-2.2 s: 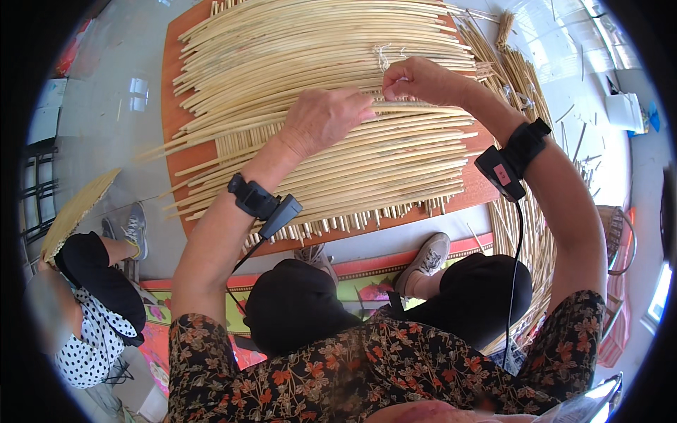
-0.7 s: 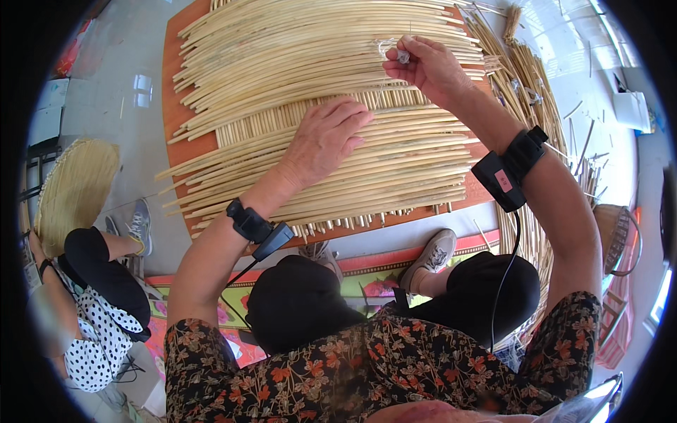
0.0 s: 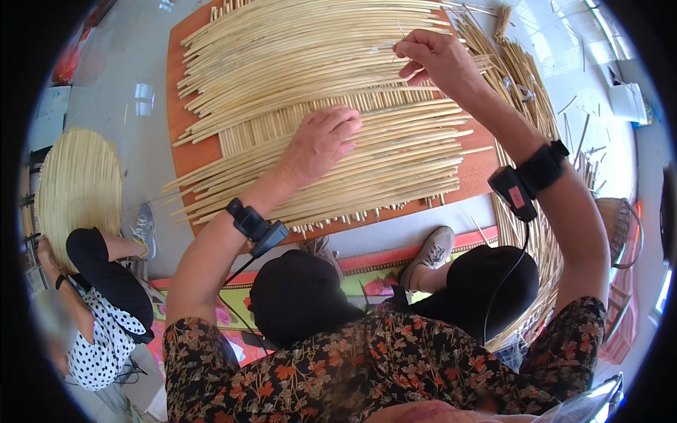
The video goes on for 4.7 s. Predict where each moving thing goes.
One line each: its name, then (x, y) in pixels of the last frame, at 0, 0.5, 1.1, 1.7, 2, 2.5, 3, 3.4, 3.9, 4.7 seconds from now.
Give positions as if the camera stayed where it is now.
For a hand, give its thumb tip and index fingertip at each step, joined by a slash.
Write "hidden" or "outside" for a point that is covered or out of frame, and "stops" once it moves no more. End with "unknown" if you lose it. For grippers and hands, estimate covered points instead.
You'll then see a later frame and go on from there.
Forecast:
needle with white thread: (400, 39) (438, 238) (347, 310) (364, 299) (349, 304) (367, 296) (355, 298) (336, 310) (336, 327) (347, 323)
left hand: (352, 151)/(360, 124) (336, 222)/(362, 165) (363, 178)/(361, 118) (373, 179)/(366, 117) (372, 173)/(366, 117) (359, 156)/(353, 108) (349, 167)/(337, 117) (344, 172)/(335, 118) (338, 170)/(332, 118) (324, 123)/(331, 96)
right hand: (400, 42)/(395, 52) (438, 269)/(430, 253) (384, 311)/(383, 306) (388, 306)/(379, 300) (388, 302)/(374, 296) (394, 300)/(379, 293) (386, 301)/(374, 292) (374, 310)/(379, 302) (374, 324)/(380, 313) (388, 324)/(392, 312)

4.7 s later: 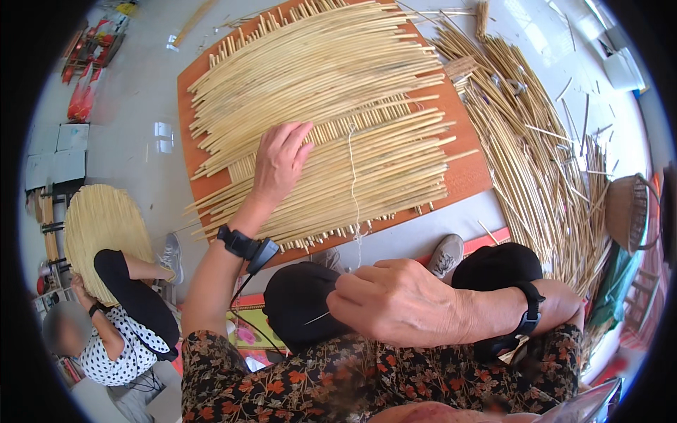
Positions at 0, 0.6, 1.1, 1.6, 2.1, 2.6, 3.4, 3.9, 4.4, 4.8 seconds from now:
needle with white thread: (319, 316) (318, 306) (355, 217) (365, 161) (358, 199) (366, 205) (366, 186) hidden hidden hidden
pair of long straw stalks: hidden (303, 110) (280, 99) (274, 155) (262, 160) (405, 205) (337, 80) (349, 157) (351, 163) (343, 178)
left hand: (310, 149)/(311, 124) (311, 126)/(315, 118) (287, 108)/(291, 96) (260, 167)/(280, 157) (223, 193)/(240, 166) (89, 109)/(95, 82) (362, 66)/(373, 74) (289, 185)/(312, 191) (295, 196)/(309, 208) (307, 196)/(311, 219)
right hand: (361, 319)/(362, 307) (357, 308)/(355, 296) (357, 287)/(335, 274) (367, 156)/(366, 140) (385, 123)/(345, 184) (380, 166)/(374, 203) (356, 144)/(357, 144) (398, 126)/(379, 132) (370, 155)/(371, 177) (369, 152)/(362, 163)

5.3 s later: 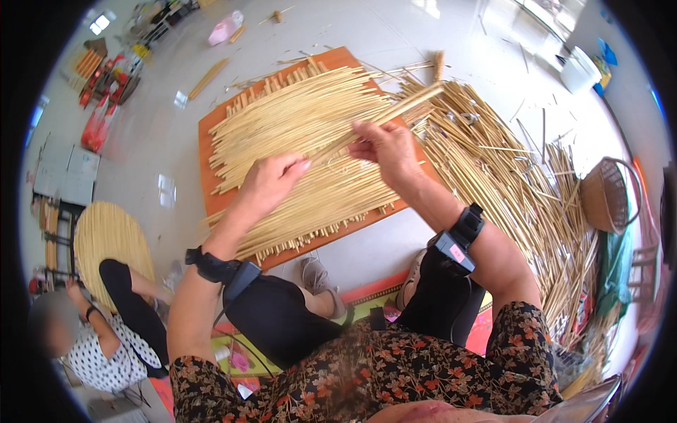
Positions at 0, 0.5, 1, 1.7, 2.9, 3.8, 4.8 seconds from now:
pair of long straw stalks: (323, 153) (294, 155) (286, 153) (289, 147) (295, 148) (287, 151) (324, 153)
left hand: (309, 161)/(307, 162) (281, 156)/(293, 152) (279, 148)/(290, 147) (288, 144)/(296, 141) (273, 147)/(279, 146) (251, 155)/(260, 153) (316, 163)/(307, 159)
right hand: (360, 118)/(360, 130) (392, 118)/(390, 122) (396, 121)/(394, 123) (404, 116)/(405, 124) (389, 118)/(387, 123) (403, 123)/(399, 125) (378, 126)/(377, 133)

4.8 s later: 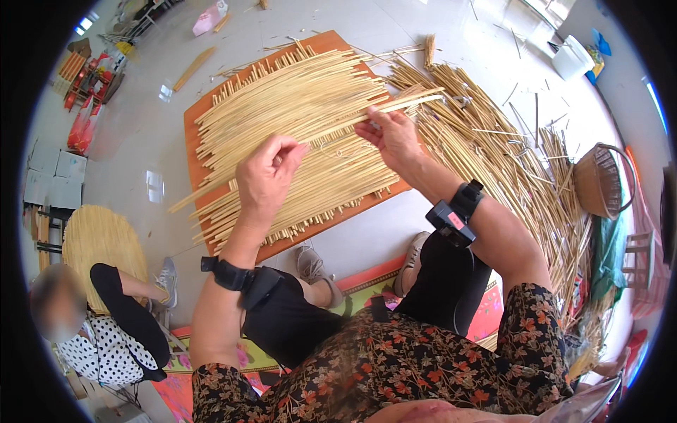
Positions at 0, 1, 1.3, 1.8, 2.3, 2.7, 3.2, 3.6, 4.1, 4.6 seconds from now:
pair of long straw stalks: (314, 136) (314, 151) (313, 152) (310, 161) (310, 165) (310, 165) (309, 168) (312, 165) (309, 140) (287, 134)
left hand: (306, 147)/(297, 144) (328, 154)/(329, 136) (324, 152)/(323, 138) (314, 150)/(312, 160) (312, 155)/(310, 172) (317, 157)/(315, 169) (317, 160)/(314, 176) (323, 162)/(314, 178) (335, 157)/(341, 160) (275, 130)/(285, 126)
right hand: (369, 107)/(369, 115) (359, 122)/(356, 130) (355, 125)/(351, 131) (348, 130)/(347, 135) (345, 133)/(346, 138) (345, 133)/(344, 139) (343, 135)/(346, 141) (346, 132)/(344, 138) (371, 109)/(377, 114) (385, 104)/(384, 107)

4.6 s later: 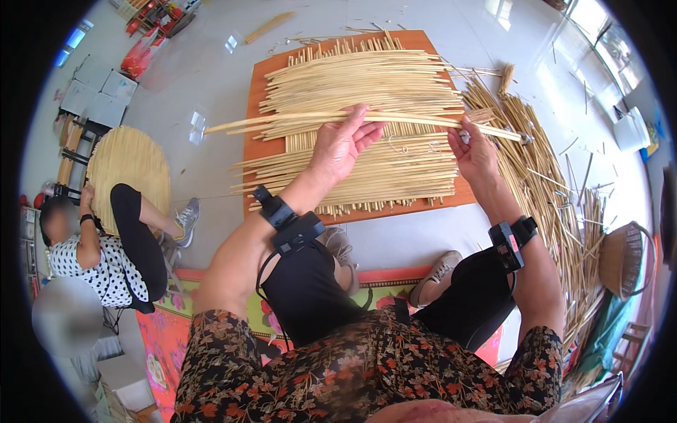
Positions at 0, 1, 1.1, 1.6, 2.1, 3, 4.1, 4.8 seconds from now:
pair of long straw stalks: (365, 116) (368, 116) (365, 116) (356, 109) (347, 105) (347, 103) (355, 105) (375, 106)
left hand: (359, 108)/(368, 108) (339, 108)/(344, 110) (336, 105)/(342, 108) (331, 100)/(341, 100) (338, 97)/(347, 94) (327, 94)/(337, 99) (321, 96)/(327, 97) (312, 93)/(316, 96)

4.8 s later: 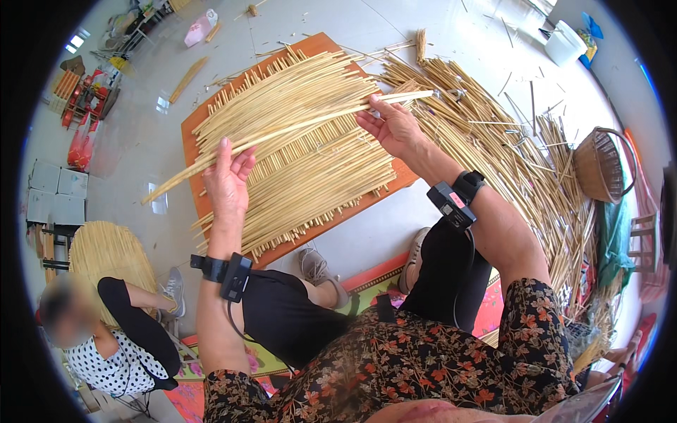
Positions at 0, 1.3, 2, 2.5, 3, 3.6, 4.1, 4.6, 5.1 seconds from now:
pair of long straw stalks: (286, 128) (273, 129) (272, 129) (287, 128) (298, 149) (306, 156) (300, 161) (291, 162) (286, 160)
left hand: (224, 140)/(231, 140) (225, 140)/(233, 145) (216, 147)/(224, 147) (293, 156)/(285, 168) (321, 150)/(327, 129) (321, 144)/(329, 137) (319, 150)/(327, 141) (317, 151)/(326, 140) (317, 154)/(317, 138)
right hand: (373, 96)/(369, 102) (386, 98)/(382, 98) (376, 95)/(372, 100) (371, 99)/(369, 104) (342, 121)/(339, 129) (341, 126)/(339, 136) (342, 128)/(339, 137) (344, 126)/(340, 134) (347, 121)/(343, 131)

